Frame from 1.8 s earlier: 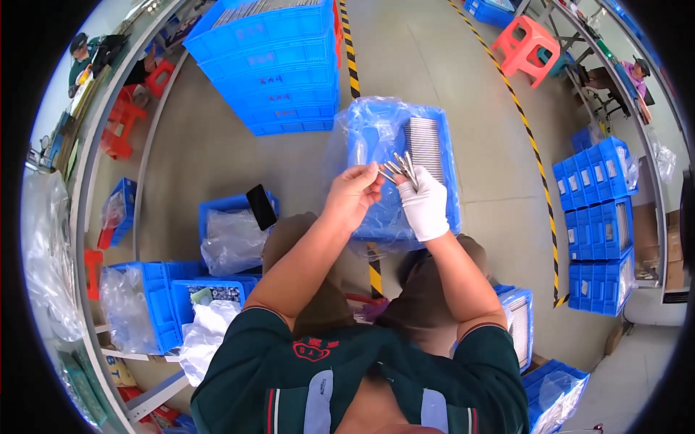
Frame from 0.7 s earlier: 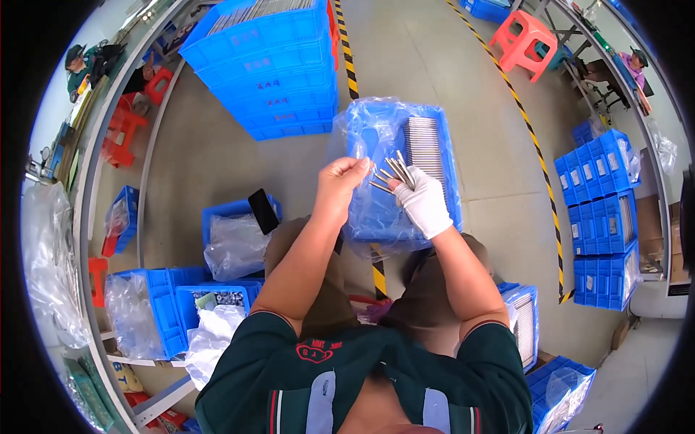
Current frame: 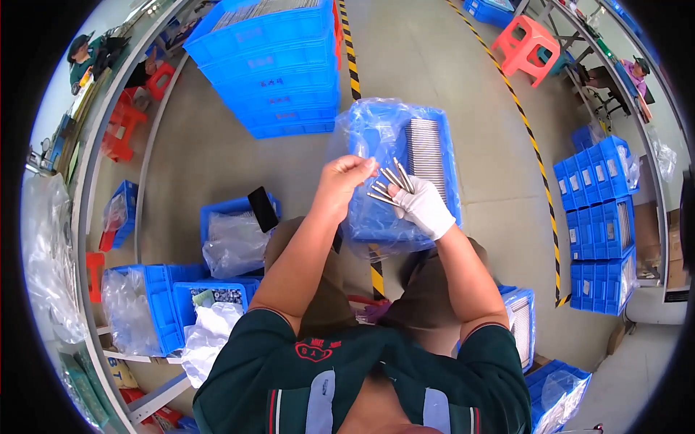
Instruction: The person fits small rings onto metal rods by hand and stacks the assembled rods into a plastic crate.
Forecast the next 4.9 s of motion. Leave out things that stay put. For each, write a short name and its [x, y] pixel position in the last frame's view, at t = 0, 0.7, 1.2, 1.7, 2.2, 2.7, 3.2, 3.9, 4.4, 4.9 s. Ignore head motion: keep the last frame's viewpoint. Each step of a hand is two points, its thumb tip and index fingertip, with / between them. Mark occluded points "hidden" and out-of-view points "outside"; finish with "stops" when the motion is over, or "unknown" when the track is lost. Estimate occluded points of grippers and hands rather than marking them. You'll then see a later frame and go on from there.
bunch of metal rods: [394, 186] [394, 190] [391, 195] [392, 196] [388, 207] [385, 210] [380, 211] [396, 229] [416, 133] [420, 130]
left hand: [372, 162]/[375, 167] [379, 178]/[380, 183] [378, 178]/[380, 179] [382, 181]/[383, 184] [373, 173]/[378, 177] [370, 174]/[373, 176] [377, 186]/[380, 186] [400, 184]/[404, 192] [383, 175]/[390, 184] [379, 177]/[387, 185]
right hand: [389, 187]/[392, 197] [389, 188]/[394, 203] [384, 192]/[392, 207] [387, 195]/[390, 208] [382, 204]/[377, 222] [381, 206]/[377, 227] [375, 207]/[376, 225] [371, 222]/[378, 222] [413, 129]/[415, 127] [425, 128]/[432, 124]

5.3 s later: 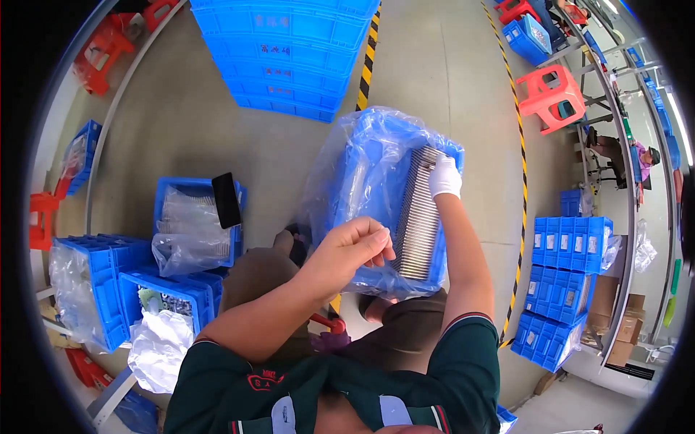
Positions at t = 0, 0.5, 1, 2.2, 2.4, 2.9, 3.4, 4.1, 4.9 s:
left hand: [382, 234]/[388, 245] [388, 238]/[390, 251] [389, 238]/[392, 249] [380, 205]/[376, 210] [372, 204]/[368, 210] [374, 212]/[371, 219] [376, 211]/[374, 221] [378, 218]/[375, 226] [379, 221]/[377, 229]
right hand: [435, 166]/[438, 161] [442, 157]/[441, 158] [443, 159]/[440, 159] [424, 367]/[423, 365] [436, 353]/[435, 352] [445, 344]/[444, 345] [444, 347]/[442, 348] unknown

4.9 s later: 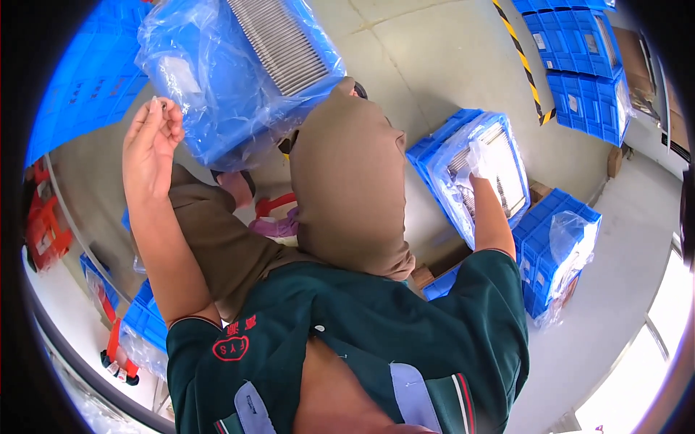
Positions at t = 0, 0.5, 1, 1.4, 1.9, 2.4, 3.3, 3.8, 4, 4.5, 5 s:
bunch of metal rods: hidden hidden hidden [475, 144] [196, 42] [183, 73] [178, 86] [178, 88] [182, 94] [177, 98] [166, 125]
left hand: [154, 103]/[167, 106] [150, 105]/[165, 105] [168, 97]/[182, 99] [156, 86]/[173, 92] [142, 92]/[159, 95] [141, 102]/[156, 99] [145, 105]/[156, 103] [146, 107]/[158, 102] [144, 107]/[156, 101] [137, 111]/[150, 106] [146, 119]/[157, 113]
right hand: [468, 152]/[469, 146] [460, 162]/[464, 153] [455, 167]/[460, 151] [471, 146]/[466, 150] [198, 56]/[204, 57] [179, 82]/[190, 82] [178, 97]/[194, 90] [177, 99]/[193, 90] [179, 105]/[195, 97] [171, 101]/[190, 109] [160, 123]/[179, 138]

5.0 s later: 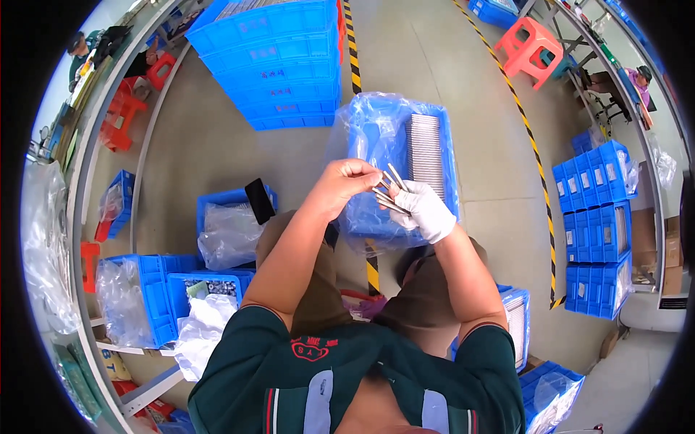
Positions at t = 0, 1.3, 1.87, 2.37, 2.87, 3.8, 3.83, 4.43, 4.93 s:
bunch of metal rods: [392, 191] [384, 203] [384, 198] [404, 165] [393, 184] [380, 185] [382, 183] [402, 171] [401, 173]
left hand: [377, 174]/[380, 176] [374, 173]/[377, 172] [376, 169]/[386, 172] [360, 154]/[372, 164] [385, 165]/[397, 169] [372, 152]/[370, 158] [364, 148]/[364, 155] [372, 157]/[378, 169] [376, 163]/[381, 174]
right hand: [393, 187]/[391, 204] [379, 197]/[383, 210] [382, 194]/[385, 207] [406, 168]/[395, 180] [398, 152]/[394, 156] [381, 191]/[373, 202] [384, 188]/[375, 199] [400, 176]/[400, 184] [401, 177]/[404, 176]

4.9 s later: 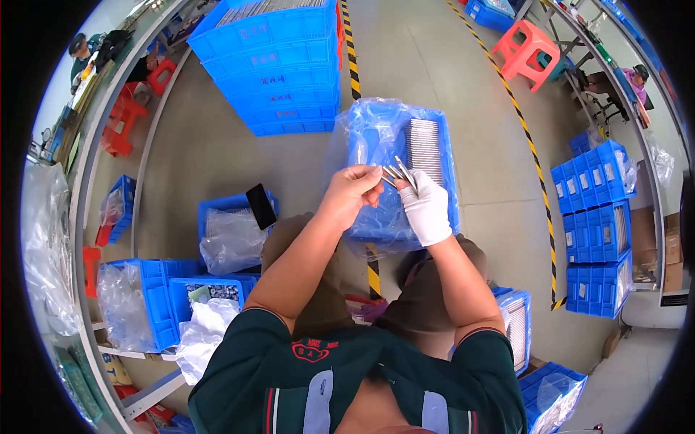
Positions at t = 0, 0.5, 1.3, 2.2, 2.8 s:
bunch of metal rods: [401, 177] [398, 181] [395, 187] [388, 198] [386, 200]
left hand: [376, 168]/[381, 177] [373, 168]/[377, 172] [379, 177]/[381, 180] [373, 181]/[377, 181] [376, 183]/[380, 183]
right hand: [400, 180]/[404, 180] [398, 186]/[400, 185] [393, 191]/[397, 195] [389, 194]/[393, 208] [384, 196]/[390, 211]

